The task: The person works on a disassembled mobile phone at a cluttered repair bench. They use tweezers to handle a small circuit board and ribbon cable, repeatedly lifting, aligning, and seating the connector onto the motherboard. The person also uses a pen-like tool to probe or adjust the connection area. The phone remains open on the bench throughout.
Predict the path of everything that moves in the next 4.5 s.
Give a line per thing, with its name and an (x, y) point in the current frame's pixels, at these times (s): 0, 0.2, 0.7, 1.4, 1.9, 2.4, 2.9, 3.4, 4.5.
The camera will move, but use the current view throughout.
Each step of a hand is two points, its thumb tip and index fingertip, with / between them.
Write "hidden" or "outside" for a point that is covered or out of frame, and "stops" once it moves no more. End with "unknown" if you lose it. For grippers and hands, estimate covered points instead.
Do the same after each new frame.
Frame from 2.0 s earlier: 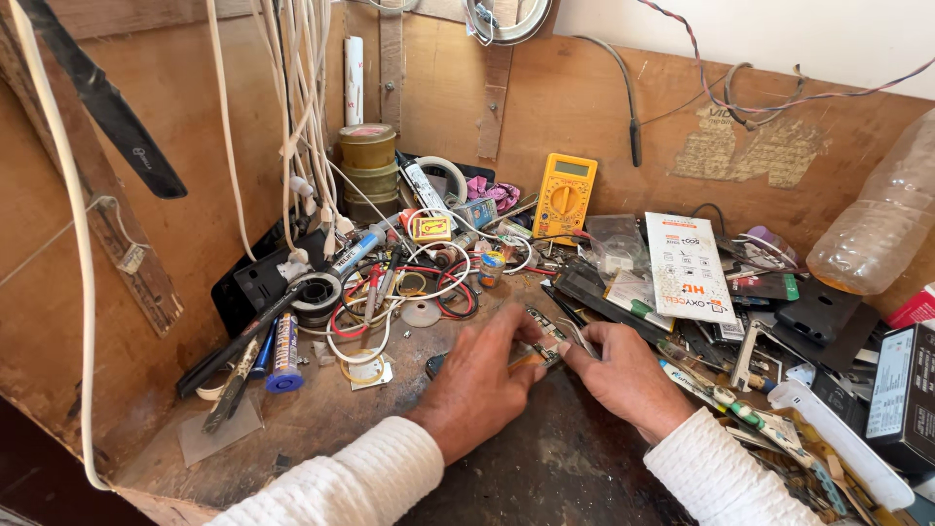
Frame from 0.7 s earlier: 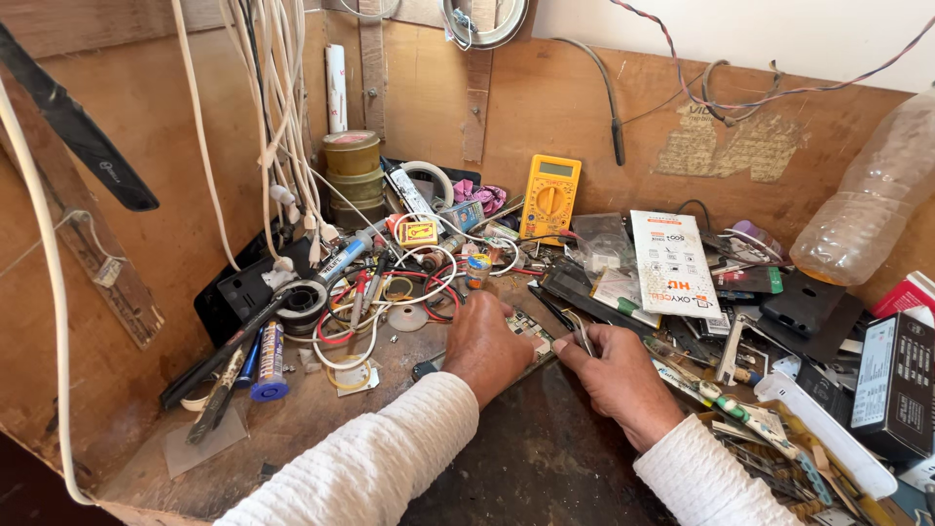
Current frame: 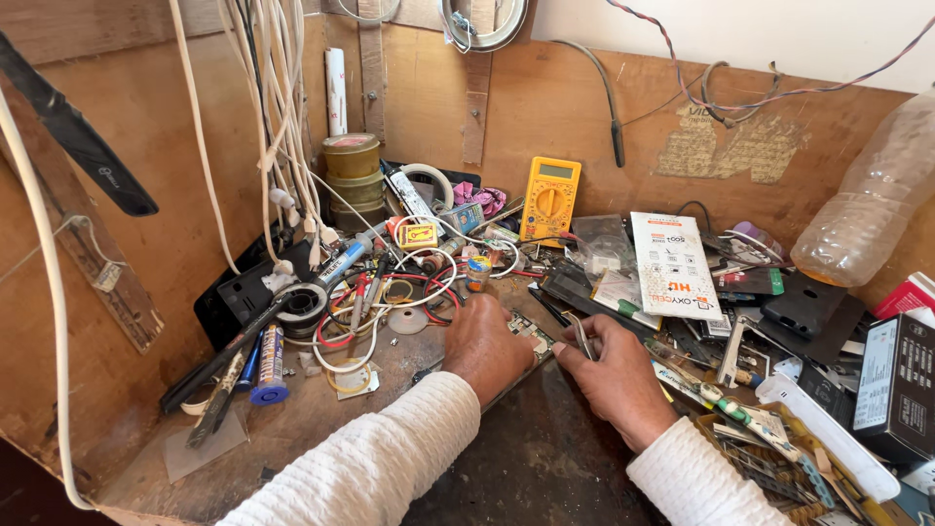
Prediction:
opened mobile phone with exposed circuit board: (533, 348) (529, 343) (514, 349) (516, 354) (515, 349) (501, 369) stops
curved metal tweezers: (580, 335) (578, 336) (566, 348) (569, 346) (571, 350) (557, 348) (537, 346) (537, 350) (542, 353)
left hand: (535, 346)/(502, 320) (535, 346)/(501, 318) (521, 367)/(489, 330) (524, 356)/(493, 327) (526, 369)/(498, 330) (513, 422)/(496, 353) (506, 421)/(495, 349) (502, 421)/(495, 353) (492, 414)/(491, 353)
right hand: (558, 347)/(569, 343) (553, 352)/(564, 347) (536, 370)/(554, 375) (540, 357)/(551, 369) (536, 364)/(542, 374) (534, 364)/(553, 375) (518, 356)/(537, 356) (518, 359)/(534, 355) (523, 365)/(539, 361)

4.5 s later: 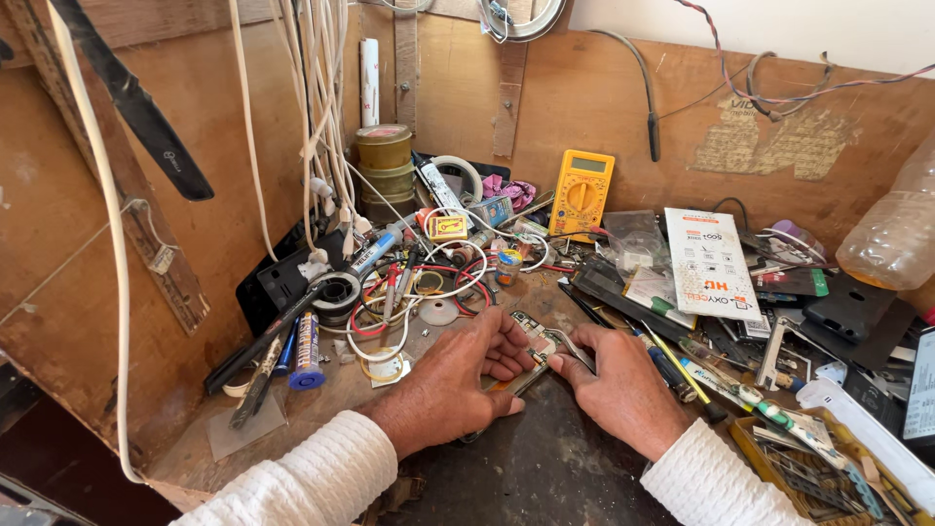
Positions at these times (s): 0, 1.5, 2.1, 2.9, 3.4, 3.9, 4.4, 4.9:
opened mobile phone with exposed circuit board: (529, 357) (502, 340) stops
curved metal tweezers: (573, 348) (576, 326) (587, 333) stops
left hand: (523, 407)/(522, 346) (513, 412)/(534, 377) (512, 411)/(531, 374) (513, 407)/(530, 370) (494, 419)/(538, 361) (495, 419)/(538, 354) (494, 416)/(543, 348) (490, 419)/(538, 364)

